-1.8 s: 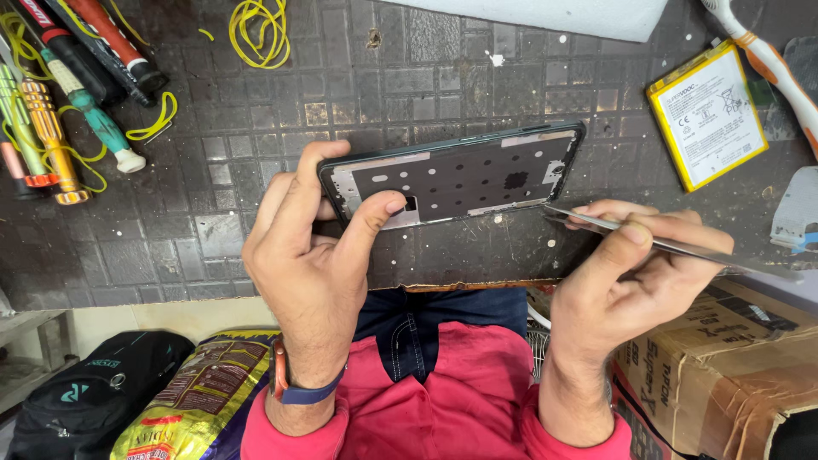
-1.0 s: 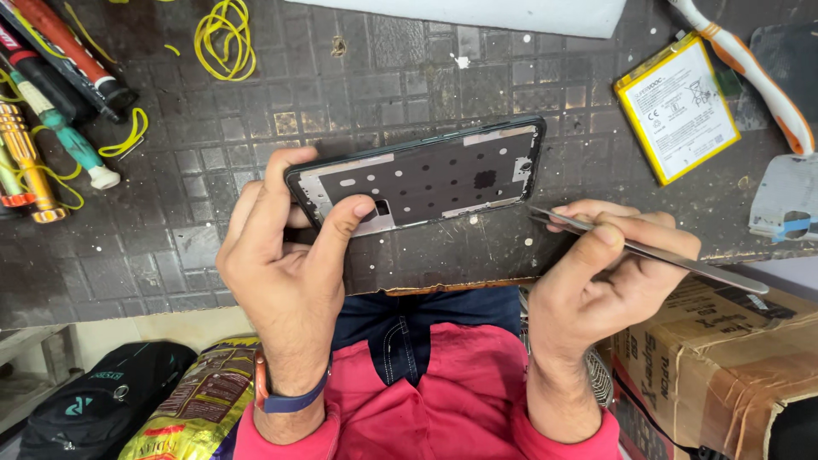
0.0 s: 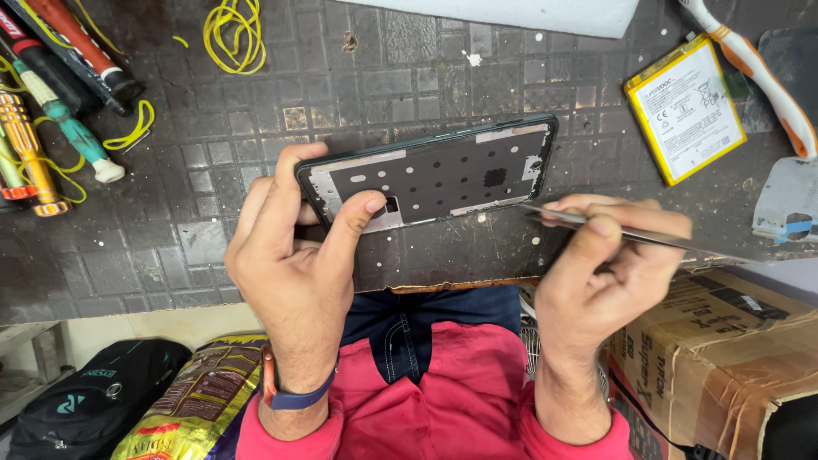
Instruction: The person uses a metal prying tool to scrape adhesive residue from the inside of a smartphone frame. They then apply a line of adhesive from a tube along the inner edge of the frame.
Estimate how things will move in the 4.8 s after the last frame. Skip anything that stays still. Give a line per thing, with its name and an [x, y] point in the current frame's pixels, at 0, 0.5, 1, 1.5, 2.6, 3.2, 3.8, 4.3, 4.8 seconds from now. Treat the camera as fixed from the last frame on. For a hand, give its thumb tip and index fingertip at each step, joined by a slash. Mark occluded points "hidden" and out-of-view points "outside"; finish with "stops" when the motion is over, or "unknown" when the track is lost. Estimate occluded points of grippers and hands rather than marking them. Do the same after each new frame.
dark smartphone frame: [427, 172] [426, 173] [427, 172] [431, 174] [432, 171] [453, 217] [451, 185] [448, 187] [447, 191]
metal tweezers (prying tool): [643, 235] [629, 239] [615, 236] [601, 239] [601, 242] [621, 239] [614, 202] [606, 196] [597, 187]
left hand: [378, 193]/[321, 154] [376, 193]/[318, 151] [380, 190]/[322, 154] [382, 195]/[324, 154] [378, 191]/[323, 153] [371, 220]/[343, 204] [372, 214]/[348, 203] [372, 213]/[348, 202] [372, 208]/[344, 200]
right hand: [607, 208]/[609, 216] [584, 210]/[589, 221] [572, 212]/[579, 219] [548, 215]/[551, 223] [543, 214]/[545, 221] [603, 226]/[612, 226] [606, 185]/[610, 185] [598, 181]/[602, 180] [583, 169]/[586, 166]

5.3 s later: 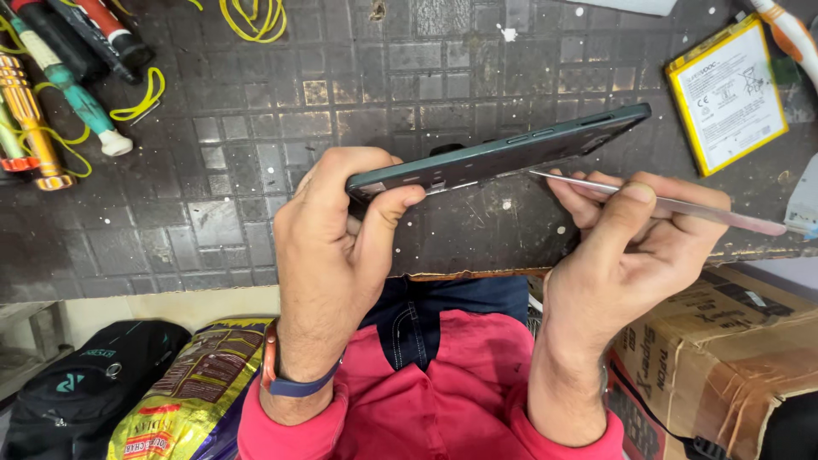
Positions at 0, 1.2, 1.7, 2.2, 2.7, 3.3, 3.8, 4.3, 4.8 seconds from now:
dark smartphone frame: [496, 155] [493, 147] [496, 142] [493, 140] [494, 134] [495, 133] [493, 129] stops
metal tweezers (prying tool): [657, 201] [661, 195] [618, 178] [619, 179] [599, 181] [635, 206] [622, 188] [589, 193] [590, 204]
left hand: [416, 182]/[387, 164] [410, 181]/[376, 162] [416, 172]/[380, 155] [411, 173]/[378, 157] [409, 169]/[376, 154] [415, 170]/[381, 149] [413, 169]/[380, 155] [415, 165]/[381, 151] [417, 168]/[382, 148]
right hand: [638, 180]/[648, 177] [636, 173]/[641, 169] [591, 161]/[589, 157] [594, 164]/[590, 168] [570, 166]/[570, 171] [597, 176]/[602, 175] [584, 166]/[577, 172] [552, 172]/[547, 179] [543, 183]/[539, 184]

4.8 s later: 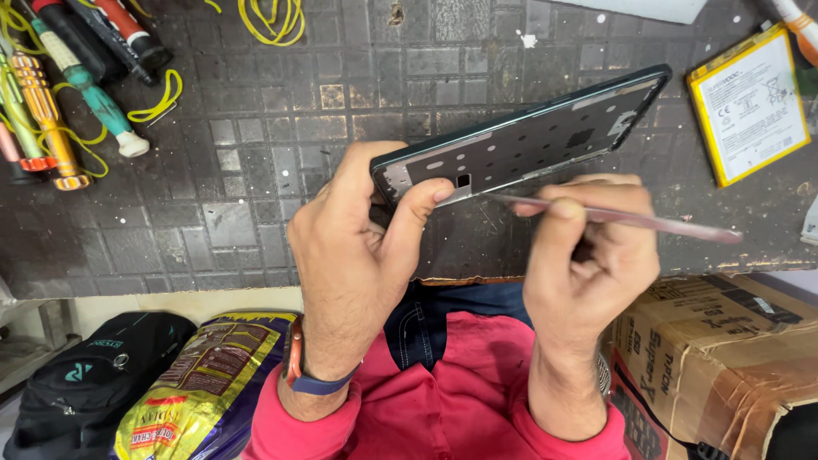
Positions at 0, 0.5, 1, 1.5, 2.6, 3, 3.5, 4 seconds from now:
dark smartphone frame: [518, 138] [516, 141] [515, 144] [508, 137] [493, 142] [490, 141] [490, 140] [472, 150]
metal tweezers (prying tool): [611, 216] [590, 220] [619, 225] [593, 221] [625, 242] [600, 235] [653, 221] [630, 203]
left hand: [441, 176]/[408, 155] [439, 181]/[406, 163] [441, 181]/[406, 158] [434, 181]/[398, 163] [474, 233]/[456, 179] [466, 229]/[449, 207] [445, 224]/[427, 213] [203, 216]/[309, 152]
right hand: [564, 193]/[559, 194] [539, 200]/[533, 203] [562, 196]/[556, 197] [538, 193]/[536, 190] [547, 237]/[555, 206] [515, 222]/[524, 209] [580, 202]/[579, 195] [556, 189]/[559, 186]

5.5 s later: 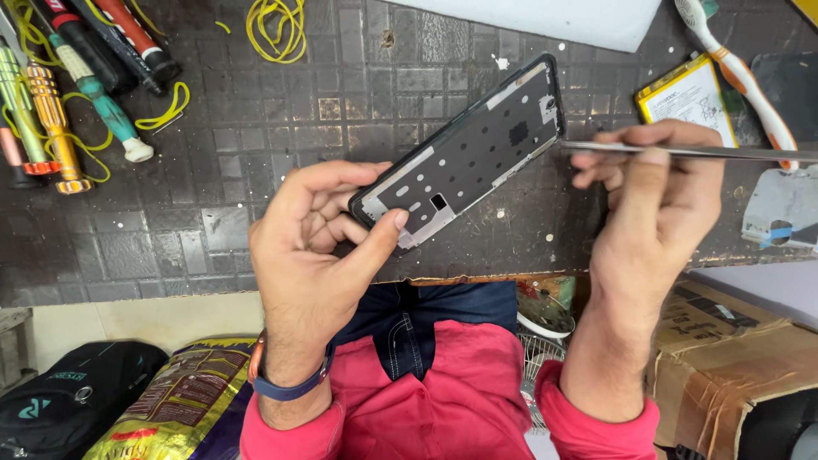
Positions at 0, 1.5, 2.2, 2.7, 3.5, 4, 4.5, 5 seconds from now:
metal tweezers (prying tool): [690, 151] [685, 158] [687, 185] [676, 189] [676, 199] [675, 203] [674, 193] [690, 139]
left hand: [395, 214]/[365, 170] [415, 195]/[404, 139] [433, 191]/[422, 124] [438, 184]/[425, 115] [434, 189]/[421, 125] [436, 185]/[423, 127] [431, 188]/[417, 126] [430, 183]/[413, 129]
right hand: [658, 139]/[654, 133] [637, 154]/[604, 152] [653, 173]/[659, 180] [629, 167]/[646, 179] [631, 175]/[648, 184] [615, 173]/[635, 183] [603, 175]/[637, 174] [608, 156]/[622, 150]

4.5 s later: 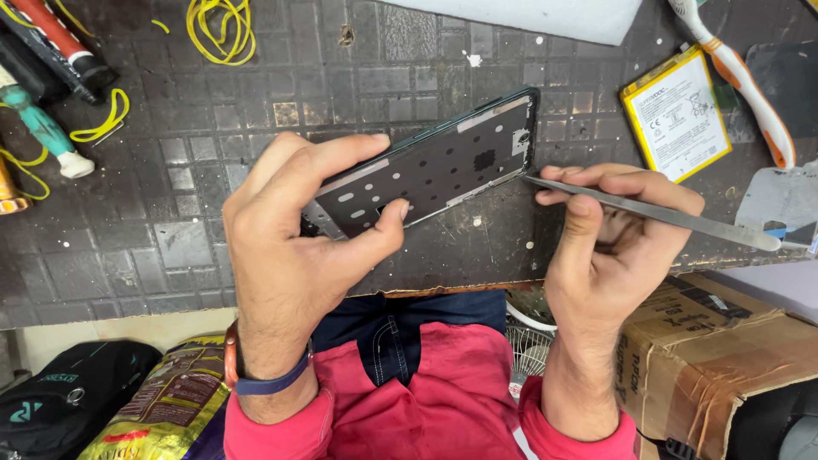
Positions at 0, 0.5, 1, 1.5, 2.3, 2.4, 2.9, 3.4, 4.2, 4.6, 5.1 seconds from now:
metal tweezers (prying tool): [651, 211] [670, 151] [672, 159] [665, 177] [663, 183] [662, 176] [662, 193] [666, 206] [660, 205] [656, 207] [655, 201]
right hand: [576, 190]/[613, 189] [583, 169]/[599, 162] [625, 158]/[639, 152] [618, 167]/[620, 169] [618, 166]/[623, 174] [617, 161]/[616, 170] [614, 178]/[620, 184] [607, 183]/[625, 186] [596, 180]/[613, 186] [593, 182]/[611, 186] [591, 178]/[604, 185]

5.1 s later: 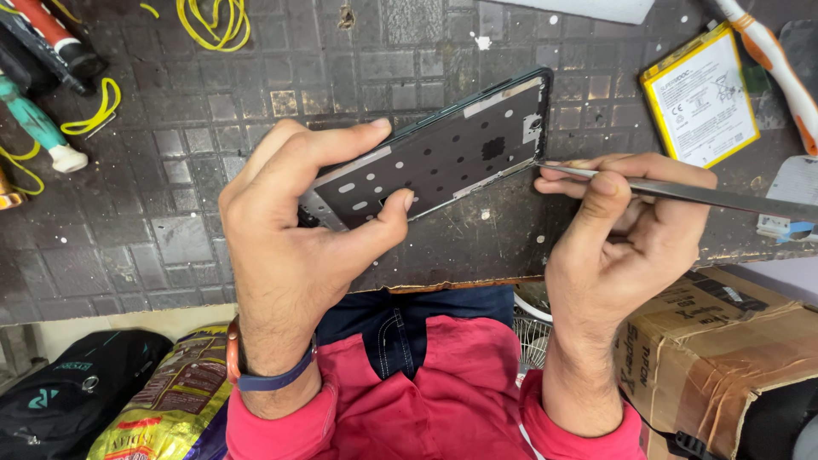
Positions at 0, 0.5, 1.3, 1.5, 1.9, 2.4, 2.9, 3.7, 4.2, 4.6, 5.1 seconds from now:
dark smartphone frame: [426, 155] [425, 155] [428, 156] [428, 156] [431, 156] [420, 147] [423, 163] [418, 173] [420, 173] stops
metal tweezers (prying tool): [677, 190] [674, 199] [669, 192] [668, 192] [669, 199] [646, 226] [685, 212] [683, 194] [687, 202] [618, 203] [626, 195]
left hand: [399, 194]/[373, 136] [397, 197]/[369, 131] [402, 195]/[375, 131] [404, 195]/[377, 131] [402, 198]/[375, 135] [395, 193]/[371, 131] [400, 201]/[370, 142] [395, 210]/[366, 147] stops
right hand: [609, 166]/[620, 174] [602, 169]/[618, 177] [599, 170]/[615, 177] [604, 168]/[616, 176] [596, 166]/[612, 176] [581, 175]/[606, 178] [626, 191]/[644, 187] [604, 165]/[594, 177] [619, 183]/[602, 180] [564, 190]/[579, 190] [576, 182]/[584, 175]

